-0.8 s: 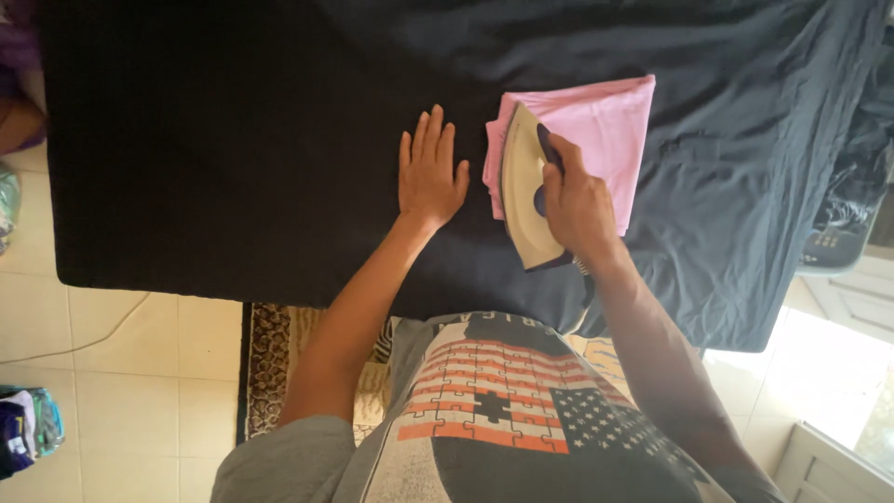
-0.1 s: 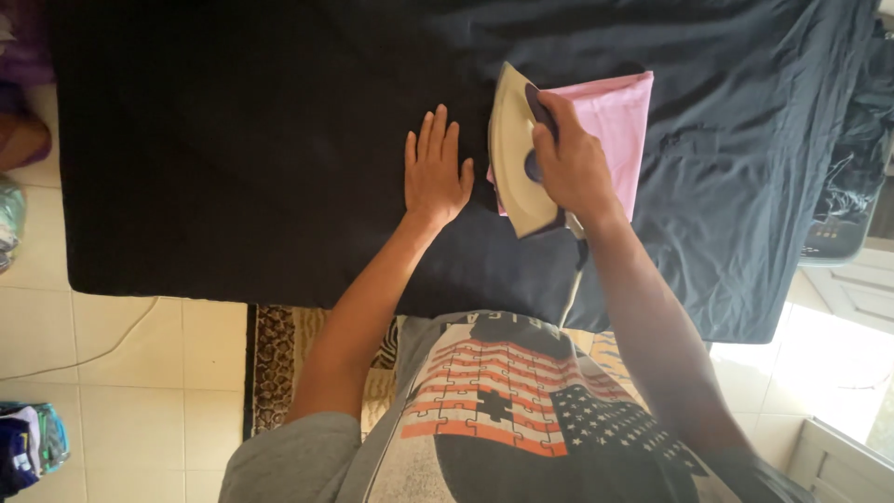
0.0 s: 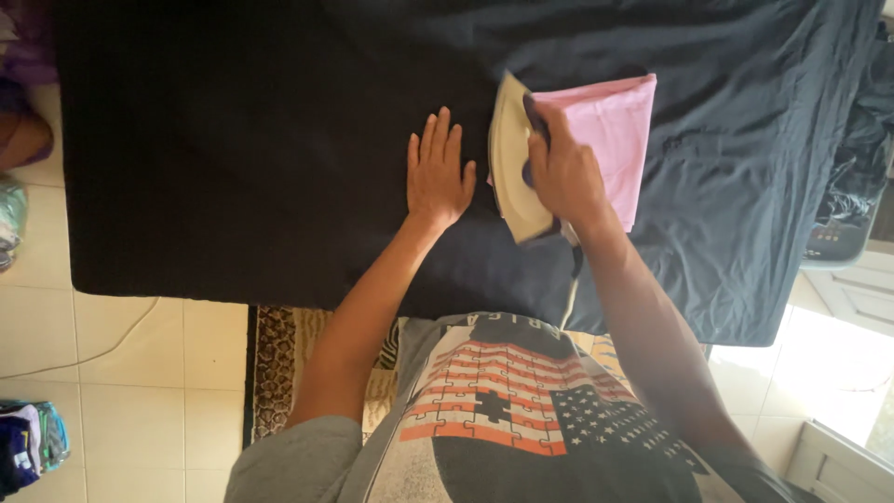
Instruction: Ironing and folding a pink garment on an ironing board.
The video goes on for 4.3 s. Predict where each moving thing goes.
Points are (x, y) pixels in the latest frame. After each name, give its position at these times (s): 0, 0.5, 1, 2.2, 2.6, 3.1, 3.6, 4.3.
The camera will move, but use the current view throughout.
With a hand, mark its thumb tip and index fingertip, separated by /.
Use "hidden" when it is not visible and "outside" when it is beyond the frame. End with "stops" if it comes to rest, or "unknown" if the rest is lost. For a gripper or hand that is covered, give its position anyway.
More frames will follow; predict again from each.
cream and purple clothes iron: (525, 161) (524, 189) (520, 177) (568, 165) (560, 181) (595, 205) (632, 177) (665, 127)
left hand: (471, 164)/(457, 126) (473, 162)/(460, 123) (474, 160)/(462, 123) (481, 161)/(468, 123) (517, 169)/(518, 124) (513, 168)/(515, 121) (518, 168)/(516, 119) (505, 154)/(501, 110)
right hand: (530, 138)/(530, 107) (533, 159)/(531, 133) (531, 153)/(530, 126) (598, 137)/(598, 109) (589, 145)/(590, 121) (631, 179)/(631, 153) (691, 147)/(700, 121) (716, 105)/(724, 107)

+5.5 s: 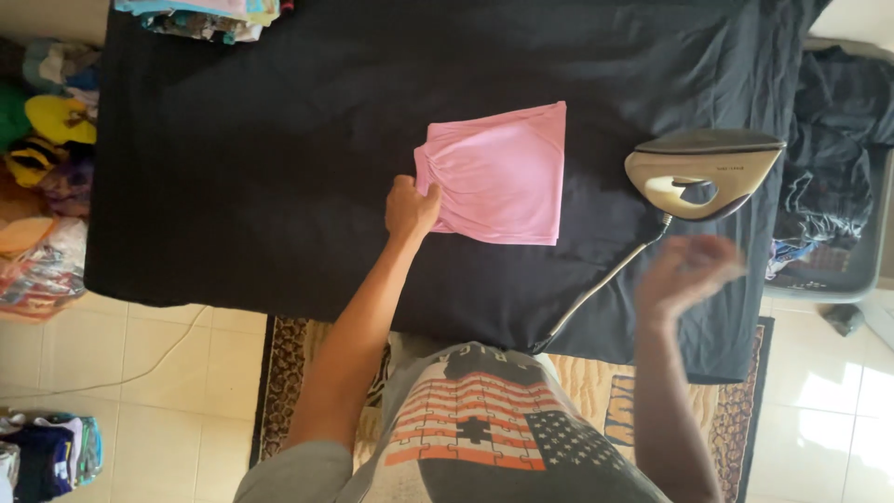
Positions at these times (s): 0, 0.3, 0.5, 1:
folded pink garment: (496, 175) (481, 182) (467, 185) (273, 186)
left hand: (434, 183)/(414, 182) (428, 184)/(417, 187) (421, 184)/(418, 190) (264, 181)/(270, 179)
right hand: (689, 226)/(725, 231) (541, 183)/(560, 176) (533, 185)/(544, 179) (383, 168)/(390, 162)

